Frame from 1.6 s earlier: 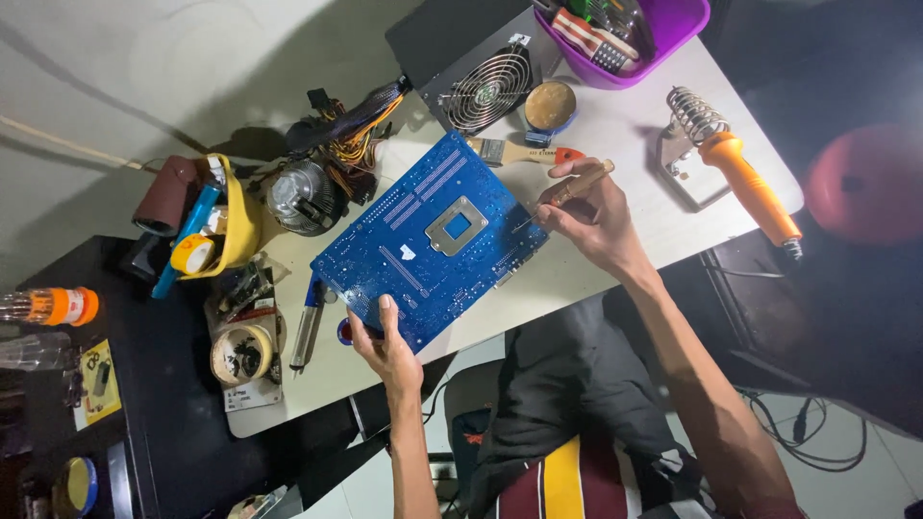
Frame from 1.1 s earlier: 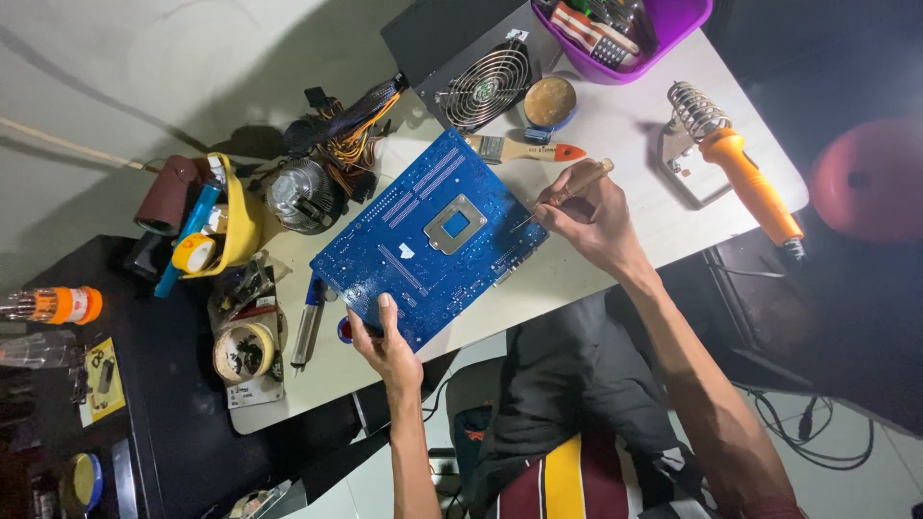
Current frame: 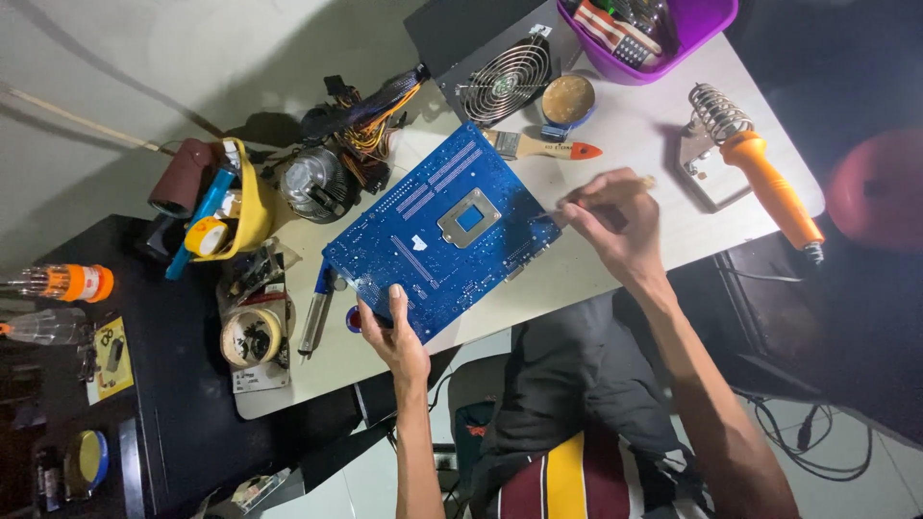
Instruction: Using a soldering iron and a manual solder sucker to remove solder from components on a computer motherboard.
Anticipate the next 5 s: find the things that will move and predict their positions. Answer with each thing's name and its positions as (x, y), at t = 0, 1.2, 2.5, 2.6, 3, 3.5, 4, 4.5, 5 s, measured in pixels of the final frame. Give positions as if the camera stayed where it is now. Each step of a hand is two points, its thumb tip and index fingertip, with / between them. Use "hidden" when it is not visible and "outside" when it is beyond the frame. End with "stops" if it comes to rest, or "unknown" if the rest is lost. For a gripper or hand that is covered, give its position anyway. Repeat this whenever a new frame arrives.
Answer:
screwdriver with clear amber handle: (598, 198) (574, 265) (584, 264) (583, 262) (585, 261) (577, 268) stops
right hand: (558, 211)/(578, 195) (549, 248)/(560, 251) (551, 246)/(563, 250) (549, 244)/(562, 248) (549, 243)/(562, 248) (546, 250)/(558, 253) (544, 257)/(554, 258) (543, 258)/(552, 263) (538, 250)/(552, 254)

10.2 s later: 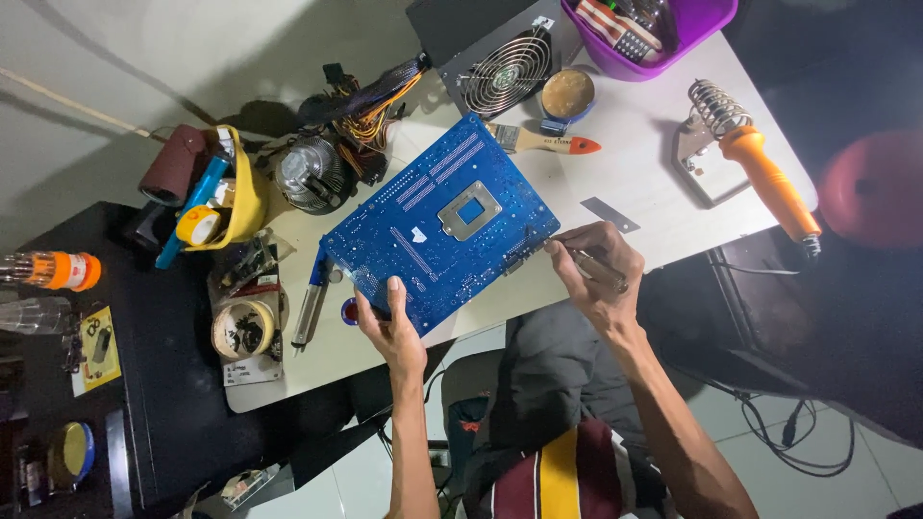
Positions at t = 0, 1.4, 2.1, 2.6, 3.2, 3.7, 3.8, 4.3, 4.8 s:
blue computer motherboard: (441, 225) (440, 229) (448, 235) stops
screwdriver with clear amber handle: (580, 257) (645, 268) (627, 207) (615, 200) (637, 210) stops
left hand: (394, 277)/(375, 267) (390, 283)/(379, 275) (400, 279)/(379, 264) (402, 269)/(368, 268) (400, 271)/(366, 263) (404, 330)/(361, 302) (410, 339)/(358, 315) (519, 257)/(525, 252) (526, 247)/(529, 243)
right hand: (547, 242)/(559, 247) (614, 248)/(622, 245) (633, 236)/(606, 212) (638, 246)/(612, 218) (576, 281)/(583, 225) (580, 290)/(591, 227) (586, 285)/(597, 227) (640, 263)/(628, 234) (594, 339)/(584, 323)

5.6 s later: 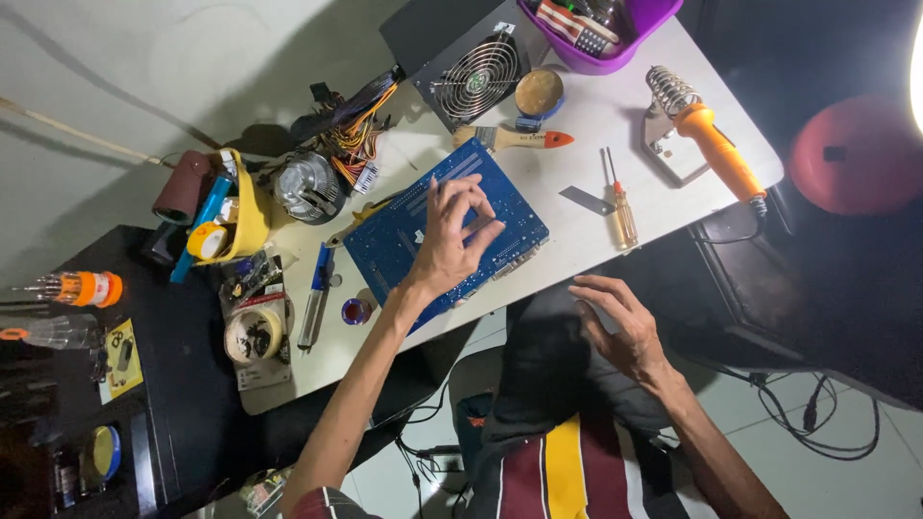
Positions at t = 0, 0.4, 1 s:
left hand: (503, 224)/(491, 223) (516, 229)/(510, 229) (469, 241)/(473, 242)
right hand: (579, 305)/(568, 291) (574, 306)/(563, 293) (653, 279)/(648, 268)

